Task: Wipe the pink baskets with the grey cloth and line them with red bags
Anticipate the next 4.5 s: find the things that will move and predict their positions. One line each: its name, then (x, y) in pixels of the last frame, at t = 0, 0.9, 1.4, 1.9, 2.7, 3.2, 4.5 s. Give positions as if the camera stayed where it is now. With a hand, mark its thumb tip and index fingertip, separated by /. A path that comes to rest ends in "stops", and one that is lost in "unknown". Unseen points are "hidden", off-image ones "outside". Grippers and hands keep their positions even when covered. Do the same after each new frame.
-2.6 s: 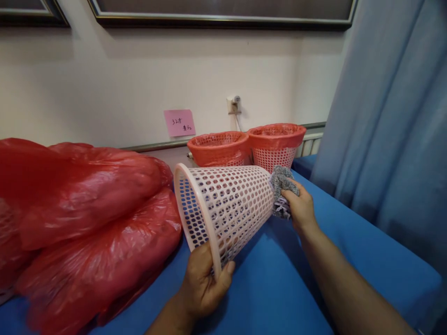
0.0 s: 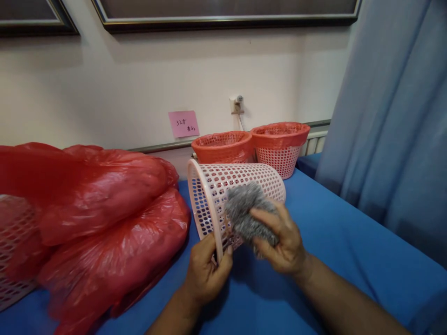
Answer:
grey cloth: (247, 212) (266, 191) (283, 189) (241, 233) (282, 188) (248, 227) (290, 186)
left hand: (229, 247)/(234, 247) (240, 264)/(240, 268) (237, 270)/(239, 270) (237, 254)/(240, 254) (243, 263)/(244, 271) (246, 261)/(248, 261) (248, 261)/(255, 262)
right hand: (258, 236)/(260, 206) (272, 206)/(268, 189) (282, 191)/(281, 181) (262, 248)/(246, 233) (280, 198)/(277, 185) (261, 253)/(247, 230) (288, 189)/(287, 178)

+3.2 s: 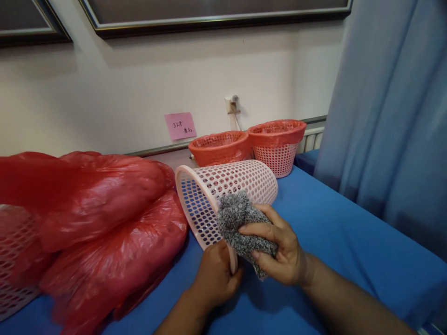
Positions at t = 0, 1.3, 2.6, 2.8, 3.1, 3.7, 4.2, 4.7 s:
pink perforated basket: (225, 196) (233, 201) (231, 200) (231, 201) (227, 200) stops
grey cloth: (242, 228) (285, 185) (281, 185) (287, 189) (245, 216) (284, 188) (245, 215) (258, 201)
left hand: (243, 261)/(245, 261) (245, 261)/(253, 261) (237, 255)/(251, 240) (236, 255)/(250, 240) (245, 260)/(248, 231) (235, 255)/(244, 237) (241, 263)/(248, 261) unknown
right hand: (257, 253)/(241, 231) (284, 188)/(282, 176) (282, 188)/(282, 178) (290, 184)/(289, 177) (258, 234)/(245, 216) (284, 185)/(284, 177) (259, 235)/(248, 215) (267, 215)/(259, 198)

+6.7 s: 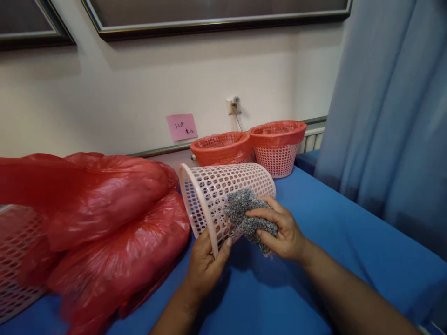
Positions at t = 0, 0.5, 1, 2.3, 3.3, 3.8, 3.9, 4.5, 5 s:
pink perforated basket: (224, 198) (233, 198) (237, 194) (233, 200) (229, 203) (226, 202) (225, 202) (225, 202) (229, 198)
grey cloth: (248, 215) (265, 193) (238, 229) (255, 202) (278, 203) (286, 198) (281, 200) (267, 192) (234, 230)
left hand: (229, 240)/(234, 223) (240, 248)/(253, 240) (236, 246)/(237, 243) (244, 252)/(258, 237) (232, 255)/(238, 243) (229, 257)/(236, 243) (229, 256)/(236, 241) (229, 255)/(237, 240) (219, 253)/(227, 239)
right hand: (259, 231)/(246, 216) (271, 207)/(266, 190) (254, 256)/(236, 240) (263, 221)/(254, 205) (277, 217)/(275, 201) (285, 201)/(284, 191) (282, 203)/(281, 192) (269, 202)/(267, 187) (245, 257)/(235, 234)

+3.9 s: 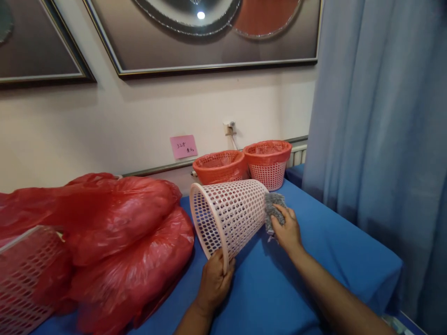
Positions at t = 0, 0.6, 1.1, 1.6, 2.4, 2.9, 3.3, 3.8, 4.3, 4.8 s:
grey cloth: (274, 212) (262, 206) (238, 238) (226, 238) (233, 246) (256, 224) (235, 245) (270, 215) (265, 221) (236, 245)
left hand: (233, 262)/(239, 249) (233, 262)/(239, 248) (225, 259)/(231, 247) (229, 263)/(234, 251) (229, 260)/(233, 244) (233, 263)/(239, 250) (226, 263)/(229, 246) (226, 275)/(237, 266) (224, 274)/(236, 263) (231, 267)/(234, 245)
right hand: (275, 215)/(273, 205) (264, 214)/(262, 202) (247, 260)/(239, 241) (235, 261)/(227, 240) (242, 266)/(234, 251) (259, 235)/(258, 221) (244, 270)/(236, 254) (269, 221)/(270, 210) (267, 225)/(266, 214) (246, 267)/(237, 251)

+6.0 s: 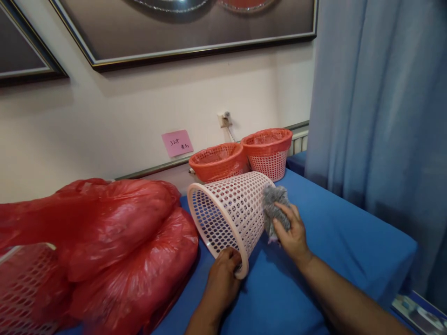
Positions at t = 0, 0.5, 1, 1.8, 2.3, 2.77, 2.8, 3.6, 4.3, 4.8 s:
pink perforated basket: (229, 213) (230, 207) (230, 208) (234, 205) (230, 210) (232, 209) (232, 209) (230, 210) (229, 208) (233, 203)
grey cloth: (275, 209) (253, 232) (253, 242) (249, 241) (270, 212) (282, 206) (283, 206) (282, 207) (279, 208) (249, 244)
left hand: (239, 268)/(249, 263) (236, 261)/(240, 247) (239, 275)/(249, 252) (244, 260)/(244, 242) (238, 265)/(248, 247) (236, 265)/(248, 249) (236, 266)/(249, 252) (240, 273)/(249, 256) (231, 264)/(243, 249) (246, 262)/(244, 241)
right hand: (276, 221)/(275, 206) (261, 247)/(254, 232) (262, 269)/(252, 254) (259, 268)/(247, 252) (273, 225)/(270, 209) (281, 210)/(282, 199) (284, 207)/(285, 197) (281, 207)/(281, 198) (279, 212)/(278, 200) (263, 271)/(248, 255)

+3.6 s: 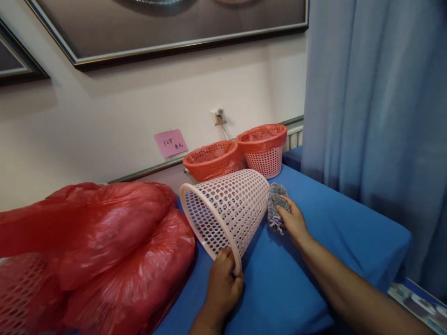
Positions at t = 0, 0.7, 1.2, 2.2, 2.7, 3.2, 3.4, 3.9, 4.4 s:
grey cloth: (277, 205) (274, 206) (244, 245) (274, 206) (248, 223) (231, 224) (245, 213) (247, 213) (272, 191)
left hand: (237, 273)/(246, 256) (228, 264)/(240, 249) (242, 262)/(239, 241) (232, 266)/(246, 247) unknown
right hand: (276, 205)/(276, 196) (274, 210)/(273, 198) (259, 271)/(242, 256) (274, 209)/(273, 199) (260, 237)/(251, 220) (245, 248)/(232, 229) (254, 227)/(248, 211) (256, 230)/(248, 213) (271, 197)/(269, 185)

